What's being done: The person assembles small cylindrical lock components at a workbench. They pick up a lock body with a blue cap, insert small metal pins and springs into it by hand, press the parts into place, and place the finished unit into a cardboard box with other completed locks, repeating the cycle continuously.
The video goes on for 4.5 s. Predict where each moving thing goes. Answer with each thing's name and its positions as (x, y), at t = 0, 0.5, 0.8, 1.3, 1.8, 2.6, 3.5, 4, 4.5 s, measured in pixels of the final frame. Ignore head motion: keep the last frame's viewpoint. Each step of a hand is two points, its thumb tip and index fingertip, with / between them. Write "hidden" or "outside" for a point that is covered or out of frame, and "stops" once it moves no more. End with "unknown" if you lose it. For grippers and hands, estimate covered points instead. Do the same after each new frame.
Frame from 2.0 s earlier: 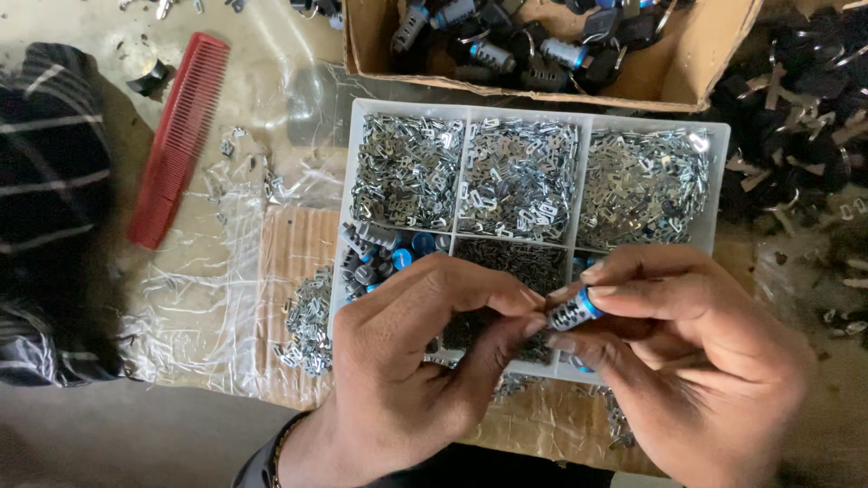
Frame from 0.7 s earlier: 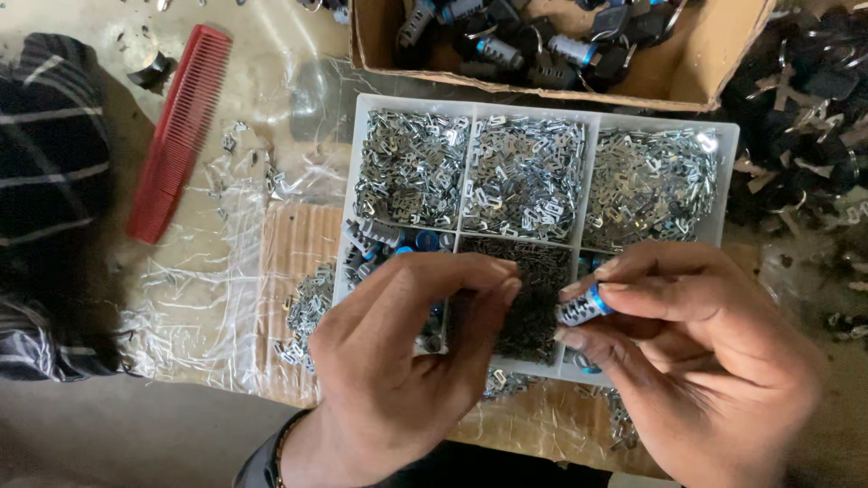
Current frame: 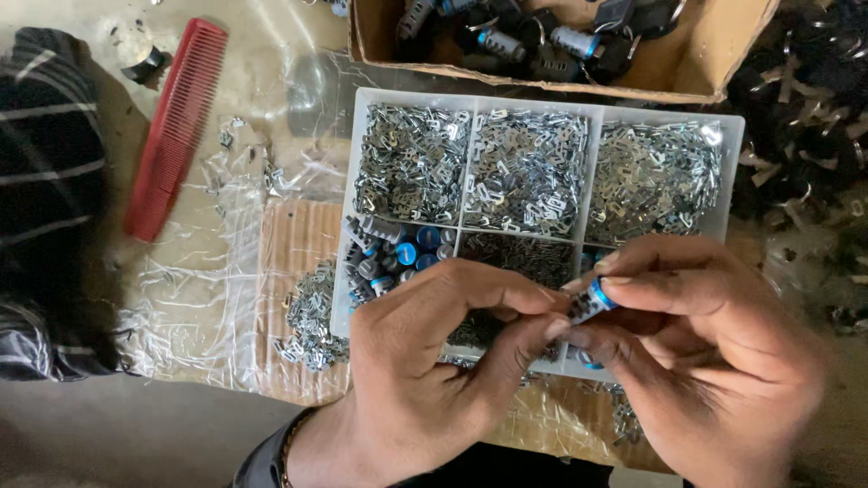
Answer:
grey lock cylinder with blue cap: (587, 304) (555, 342) (747, 470) (612, 482) outside (729, 469) outside (518, 472) outside
left hand: (535, 318)/(523, 302) (542, 344)/(506, 316) (551, 389)/(576, 364) outside outside (483, 434)/(497, 422) (452, 466)/(459, 441) outside (376, 459)/(390, 412)
right hand: (592, 320)/(616, 275) (555, 344)/(576, 309) (708, 458)/(775, 420) (612, 483)/(630, 450) outside outside/(771, 463) outside/(585, 462) outside/(531, 454) outside/(501, 457)

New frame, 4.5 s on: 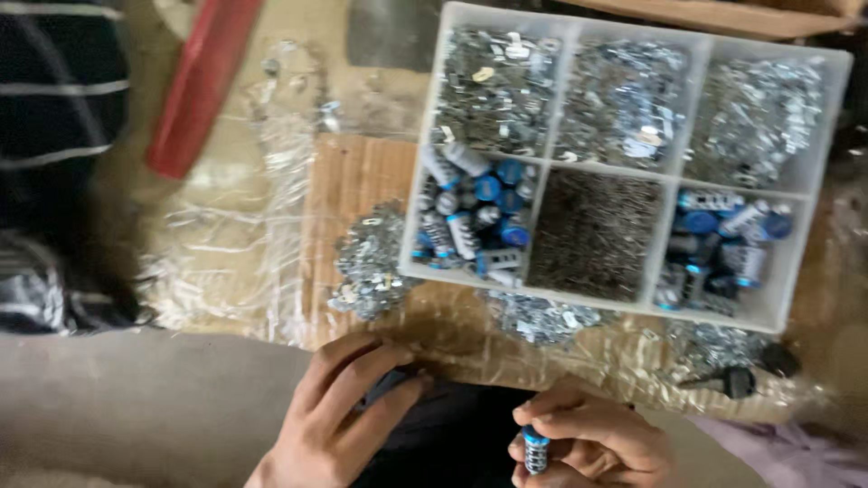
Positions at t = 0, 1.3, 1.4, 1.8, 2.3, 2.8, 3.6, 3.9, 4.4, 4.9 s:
grey lock cylinder with blue cap: (536, 451) (604, 459) (612, 449) (620, 454) (639, 470) (633, 468) (540, 435) (553, 440) (561, 431) outside
left hand: (418, 416)/(436, 367) (505, 405)/(530, 389) (510, 400)/(521, 389) (593, 462)/(607, 459) (585, 437)/(595, 414) (526, 380)/(533, 367) (430, 387)/(412, 324) (434, 423)/(444, 404) (546, 474)/(561, 445) outside
right hand: (533, 470)/(539, 415) (580, 481)/(596, 434) (587, 475)/(601, 426) (582, 483)/(601, 431) outside/(616, 444) outside/(616, 436) (571, 405)/(558, 395) (582, 415)/(564, 399) (563, 452)/(562, 410) outside/(562, 463)

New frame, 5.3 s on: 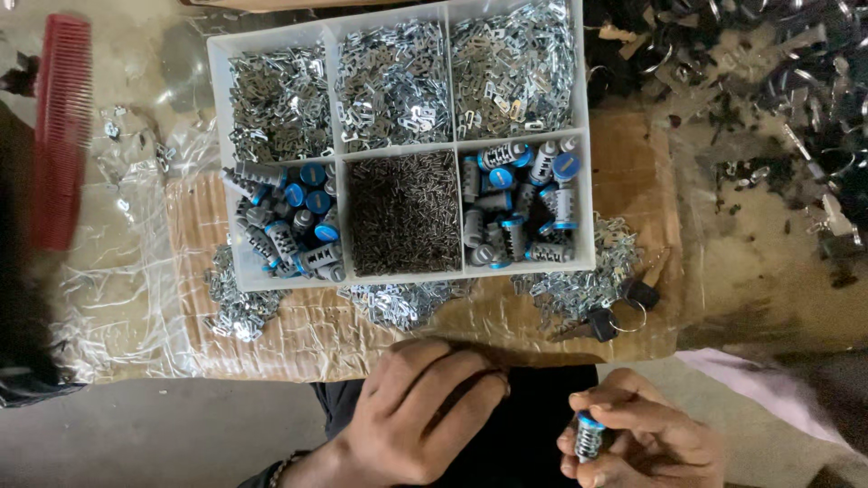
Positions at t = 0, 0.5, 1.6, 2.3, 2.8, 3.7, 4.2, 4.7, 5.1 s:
grey lock cylinder with blue cap: (589, 438) (496, 412) hidden hidden outside stops
grey lock cylinder with blue cap: hidden hidden hidden hidden (473, 160) (496, 226) (498, 225) (487, 222) (496, 218)
black-headed keys on a ring: (620, 312) (620, 312) (397, 408) hidden hidden hidden hidden hidden hidden
left hand: (494, 389)/(501, 370) (484, 439)/(478, 433) (441, 418)/(424, 401) (285, 105)/(291, 73) (432, 220)/(415, 201) (454, 222)/(437, 200) (454, 226)/(443, 203) (454, 228)/(439, 208) (442, 217)/(428, 196)
right hand: (589, 462)/(602, 411) (518, 435)/(524, 390) (469, 434)/(500, 448) (554, 220)/(552, 184) (483, 183)/(467, 118) (509, 243)/(511, 191) (515, 238)/(516, 186) (511, 231)/(500, 193) (510, 230)/(512, 181)

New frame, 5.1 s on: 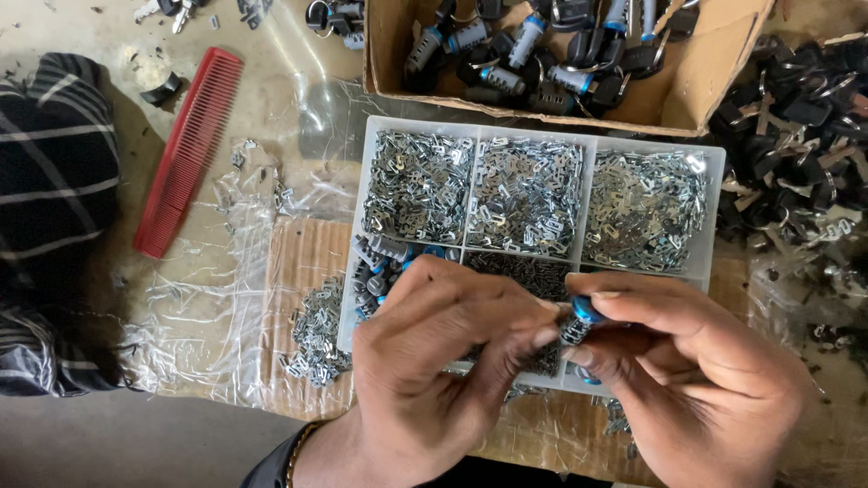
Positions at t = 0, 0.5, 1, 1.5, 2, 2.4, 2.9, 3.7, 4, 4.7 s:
grey lock cylinder with blue cap: (579, 321) (576, 333) (572, 323) (584, 314) (581, 319) (592, 306) (583, 323) (568, 330) (589, 301) (577, 339)
left hand: (550, 327)/(546, 309) (554, 335)/(527, 329) (568, 319)/(546, 301) (541, 337)/(530, 315) (542, 329)/(538, 307) (531, 311)/(523, 302) (548, 337)/(544, 315) (547, 354)/(527, 341) (529, 317)/(532, 293) (552, 339)/(522, 318)
right hand: (589, 336)/(603, 292) (583, 344)/(599, 305) (573, 339)/(587, 303) (591, 333)/(606, 289) (588, 337)/(606, 295) (593, 330)/(617, 284) (591, 337)/(607, 297) (574, 346)/(589, 315) (584, 315)/(607, 261) (580, 353)/(605, 323)

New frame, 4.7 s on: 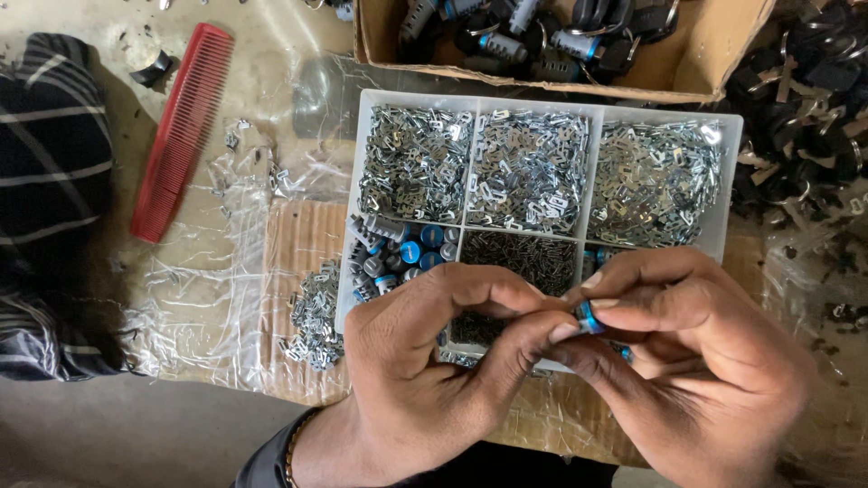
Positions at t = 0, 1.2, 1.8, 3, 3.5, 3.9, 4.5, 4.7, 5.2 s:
grey lock cylinder with blue cap: (582, 320) (579, 310) (562, 307) (608, 463) outside (747, 363) outside outside outside
black-headed keys on a ring: hidden hidden hidden hidden (771, 478) (691, 438) stops
left hand: (555, 320)/(524, 298) (543, 325)/(520, 320) (520, 319)/(483, 324) (691, 263)/(736, 254) (660, 477)/(694, 457) (563, 455)/(588, 435) (522, 440)/(529, 376) (525, 463)/(537, 405) (452, 449)/(447, 447)
right hand: (585, 335)/(612, 304) (584, 318)/(608, 291) (568, 325)/(591, 300) (598, 484)/(636, 461) outside (729, 400)/(788, 378) outside/(603, 481) outside/(606, 485) outside/(571, 463)

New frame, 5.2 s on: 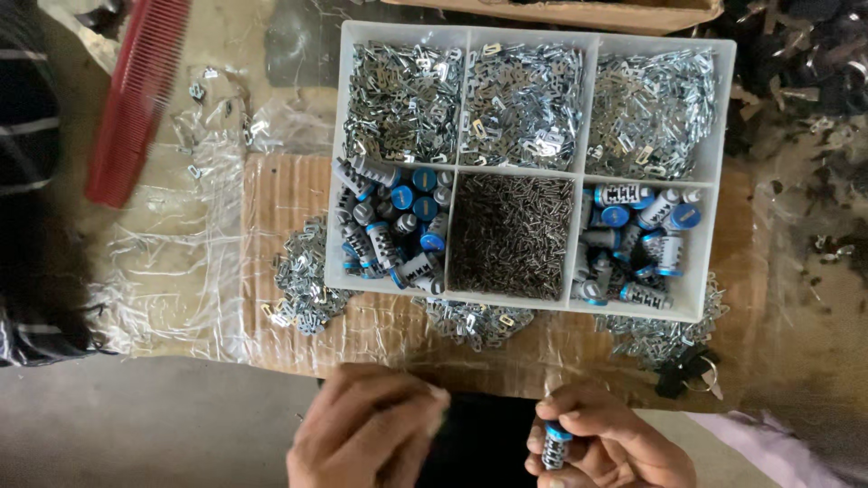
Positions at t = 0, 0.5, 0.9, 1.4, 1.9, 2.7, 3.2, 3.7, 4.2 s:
grey lock cylinder with blue cap: (555, 446) (524, 443) (527, 452) (531, 466) (543, 450) (540, 444) (543, 444) (511, 425) (483, 439)
left hand: (449, 410)/(444, 406) (513, 460)/(511, 431) outside/(448, 465) (453, 442)/(474, 407) (542, 456)/(541, 450) (407, 366)/(375, 298) (385, 401)/(383, 336) (465, 446)/(458, 437) (439, 420)/(426, 390)
right hand: (560, 473)/(565, 418) (531, 470)/(542, 423) (489, 473)/(494, 449) outside/(541, 439) (550, 481)/(554, 437) (554, 413)/(544, 410) (566, 413)/(541, 413) (514, 448)/(518, 389) (500, 458)/(497, 421)

